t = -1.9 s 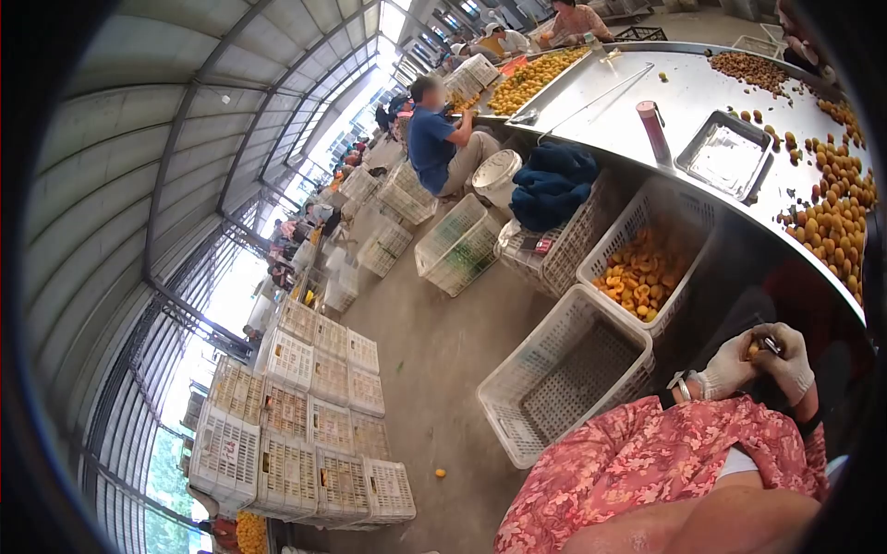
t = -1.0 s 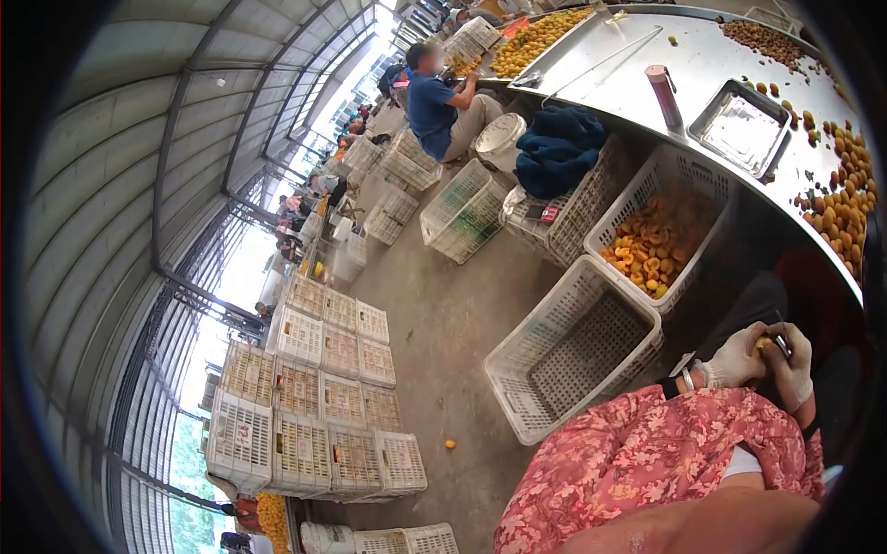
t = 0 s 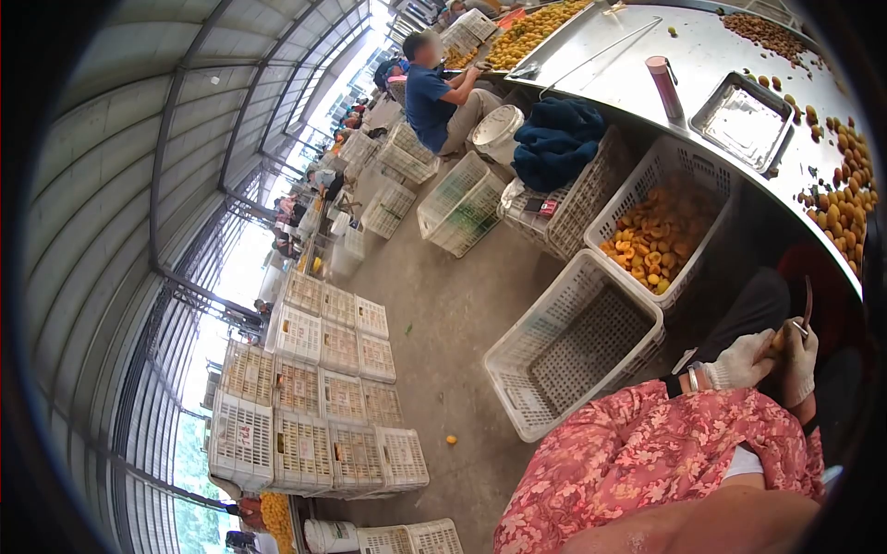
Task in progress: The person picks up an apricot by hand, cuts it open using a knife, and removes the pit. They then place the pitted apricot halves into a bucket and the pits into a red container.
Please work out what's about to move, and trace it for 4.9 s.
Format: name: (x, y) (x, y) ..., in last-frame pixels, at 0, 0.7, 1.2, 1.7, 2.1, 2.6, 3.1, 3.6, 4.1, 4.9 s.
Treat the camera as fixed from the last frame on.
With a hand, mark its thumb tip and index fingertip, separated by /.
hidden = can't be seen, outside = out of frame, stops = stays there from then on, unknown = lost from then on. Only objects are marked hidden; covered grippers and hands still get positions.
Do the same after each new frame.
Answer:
curved knife with red handle: (802, 327) (845, 299) (847, 350) (834, 379) hidden (861, 348) (851, 355) (835, 350) (830, 358) (823, 366)
apricot: (776, 346) (727, 304) hidden hidden hidden hidden hidden hidden hidden hidden
apricot: hidden hidden hidden hidden hidden (842, 210) (837, 285) (823, 341) (820, 349) (813, 355)
left hand: (768, 362)/(774, 346) (732, 300)/(737, 293) (669, 233)/(668, 223) (810, 215)/(807, 206) (832, 229)/(830, 205) (842, 215)/(840, 201) (832, 258)/(846, 287) (820, 322)/(830, 320) (820, 342)/(826, 334) (815, 341)/(821, 343)
right hand: (788, 325)/(784, 331) (838, 294)/(835, 290) (845, 335)/(835, 345) (828, 379)/(823, 387) unknown

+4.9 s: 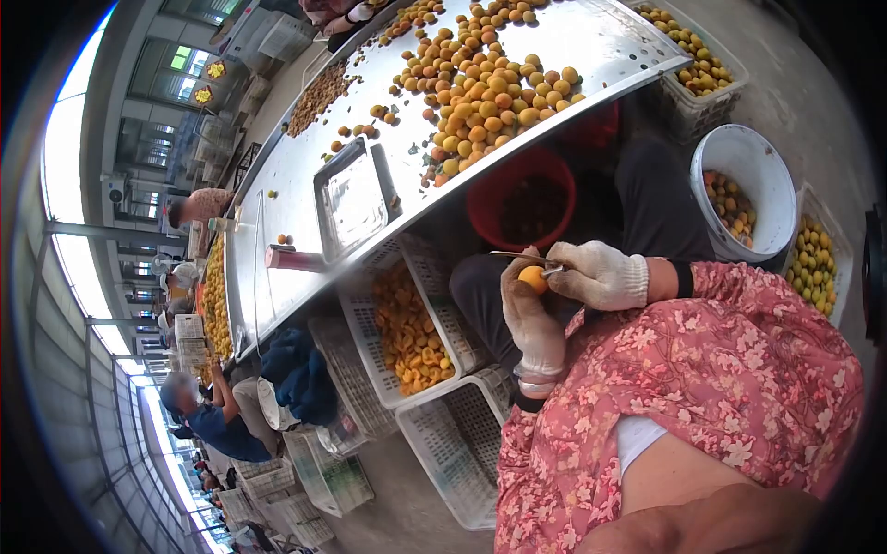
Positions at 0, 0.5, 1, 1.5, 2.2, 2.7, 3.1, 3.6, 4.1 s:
curved knife with red handle: (550, 265) (543, 246) (476, 294) (502, 290) (514, 298) (510, 291) (508, 299) (501, 277) (496, 275)
apricot: (532, 280) (503, 297) (474, 313) (447, 310) (466, 309) (471, 298) (476, 299) (472, 289) (472, 288)
left hand: (513, 283)/(529, 256) (510, 280)/(519, 270) (472, 314)/(471, 302) (433, 323)/(439, 287) (445, 330)/(464, 284) (465, 309)/(461, 280) (466, 308)/(467, 281) (461, 299)/(464, 277) (462, 300)/(457, 277)
right hand: (551, 282)/(549, 277) (546, 259)/(532, 261) (488, 278)/(498, 313) (502, 296)/(506, 301) (515, 319)/(503, 303) (512, 305)/(512, 300) (506, 309)/(487, 294) (507, 290)/(492, 281) (504, 290)/(485, 277)

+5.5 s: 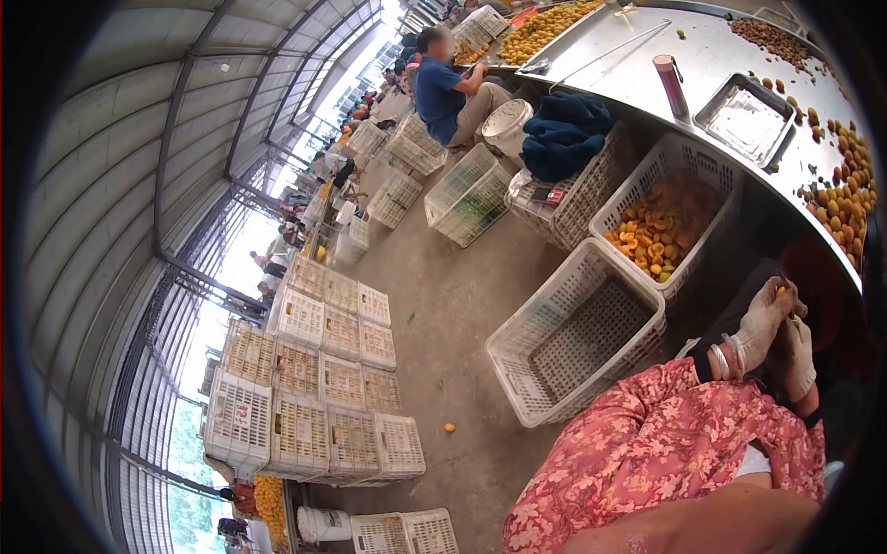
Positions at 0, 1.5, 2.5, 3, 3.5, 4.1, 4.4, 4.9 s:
curved knife with red handle: (793, 317) (790, 318) (790, 315) (790, 312) (788, 317) (787, 326) (788, 330) (789, 338)
apricot: (782, 291) (791, 326) (792, 316) (796, 322) (795, 331) (794, 343) stops
left hand: (791, 289)/(794, 290) (791, 333)/(800, 312) (792, 313)/(799, 310) (798, 323)/(802, 311) (797, 331)/(799, 322) (794, 340)/(798, 332) (792, 344)/(799, 336) (785, 354)/(798, 340)
right hand: (785, 319)/(777, 311) (785, 342)/(790, 313) (787, 340)/(799, 310) (790, 340)/(801, 312) (783, 348)/(791, 325) (776, 349)/(775, 331) (772, 354)/(775, 335) (772, 357)/(780, 328)

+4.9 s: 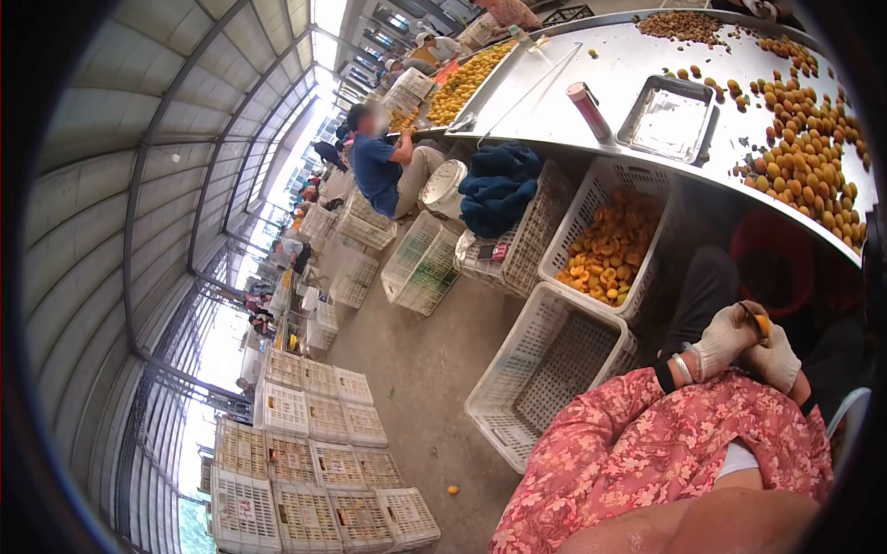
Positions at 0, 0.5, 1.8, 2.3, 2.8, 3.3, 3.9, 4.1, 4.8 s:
curved knife with red handle: (754, 319) (772, 323) (773, 303) (782, 303) (780, 306) (782, 312) (785, 309) (799, 295) (827, 294)
apricot: (762, 325) (758, 308) (748, 299) (765, 308) (762, 315) stops
left hand: (753, 336)/(764, 317) (756, 310)/(764, 299) (739, 283)/(756, 274) (758, 304)/(765, 290) (756, 313)/(760, 304) (761, 314)/(762, 310) (767, 314)/(771, 303) (765, 316)/(771, 303) (776, 327)/(774, 310)
right hand: (741, 344)/(742, 313) (757, 338)/(761, 304) (750, 319)/(751, 299) (763, 319)/(764, 298) (766, 320)/(766, 308) (763, 333)/(768, 308) (766, 328)/(770, 297) (784, 307)/(784, 283) (802, 276)/(813, 251)

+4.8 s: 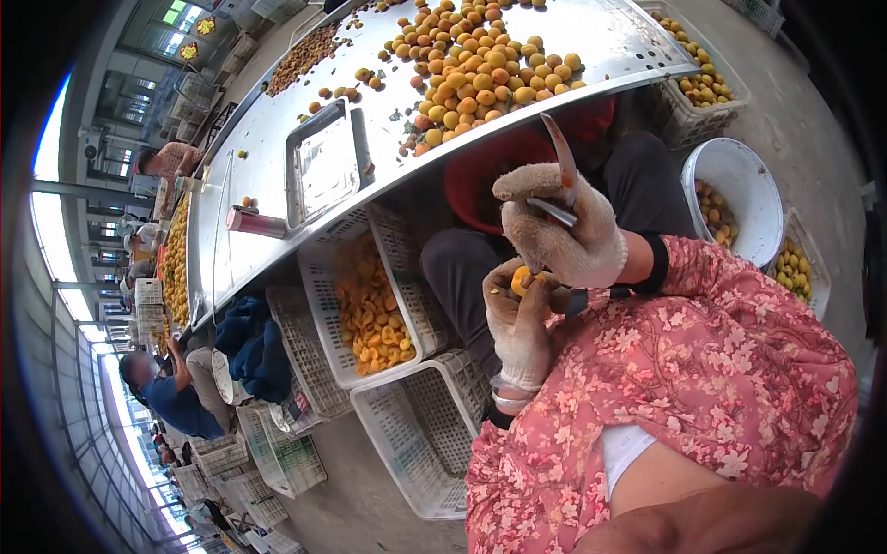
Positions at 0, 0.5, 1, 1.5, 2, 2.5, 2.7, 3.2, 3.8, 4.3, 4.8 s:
curved knife with red handle: (565, 208) (553, 209) (562, 175) (578, 162) (559, 214) (560, 181) (570, 190) (570, 201) (548, 228) (504, 270) (513, 254)
apricot: (523, 281) (529, 286) (547, 291) (544, 280) (547, 253) (364, 303) (344, 333) hidden hidden hidden hidden
left hand: (539, 280)/(523, 261) (546, 283)/(532, 263) (568, 293)/(547, 264) (556, 271)/(559, 262) (560, 253)/(551, 231) (357, 295)/(351, 288) (334, 329)/(329, 325) (342, 321)/(327, 319) (384, 232)/(379, 224) (381, 194)/(400, 179) (383, 200)/(399, 181)
right hand: (512, 231)/(502, 190) (509, 225)/(502, 194) (532, 164)/(531, 164) (553, 150)/(546, 153) (543, 237)/(539, 226) (538, 199)/(534, 183) (550, 205)/(546, 193) (552, 217)/(549, 205) (529, 249)/(515, 238) (486, 318)/(479, 278) (497, 305)/(482, 266)

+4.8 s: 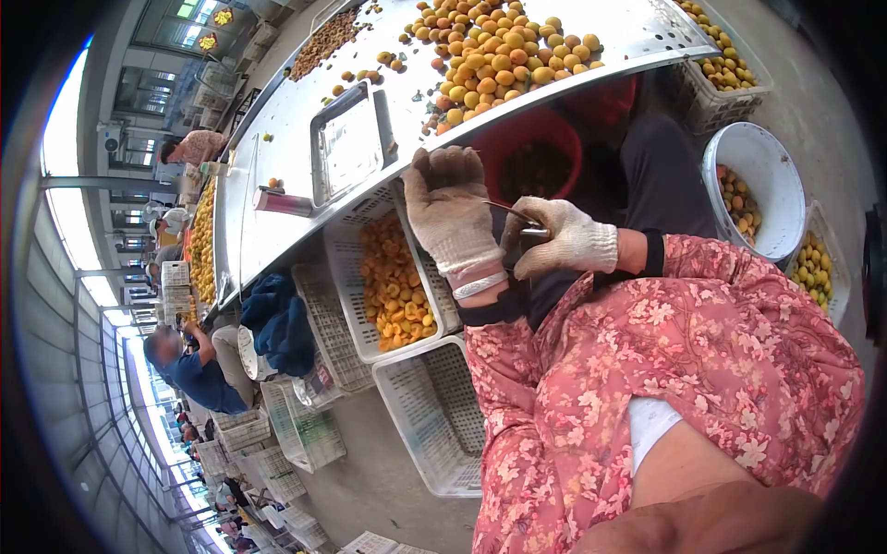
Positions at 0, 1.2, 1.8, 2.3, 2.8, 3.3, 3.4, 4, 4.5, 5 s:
curved knife with red handle: (536, 227) (541, 251) (537, 260) (534, 262) (531, 269) (533, 266) (533, 266) (618, 137) (601, 40) outside
left hand: (408, 173)/(423, 154) (479, 172)/(472, 164) (473, 169)/(463, 163) (444, 177)/(441, 173) (485, 176)/(478, 171) (472, 163)/(481, 157) (474, 161)/(482, 155) (541, 150)/(549, 144) (594, 116)/(602, 122) (456, 63)/(467, 64)
right hand: (519, 278)/(506, 239) (531, 302)/(516, 282) (530, 305)/(524, 285) (529, 305)/(524, 287) (527, 308)/(523, 289) (529, 306)/(530, 286) (530, 305)/(527, 286) (585, 134)/(587, 140) (563, 34)/(563, 40) outside

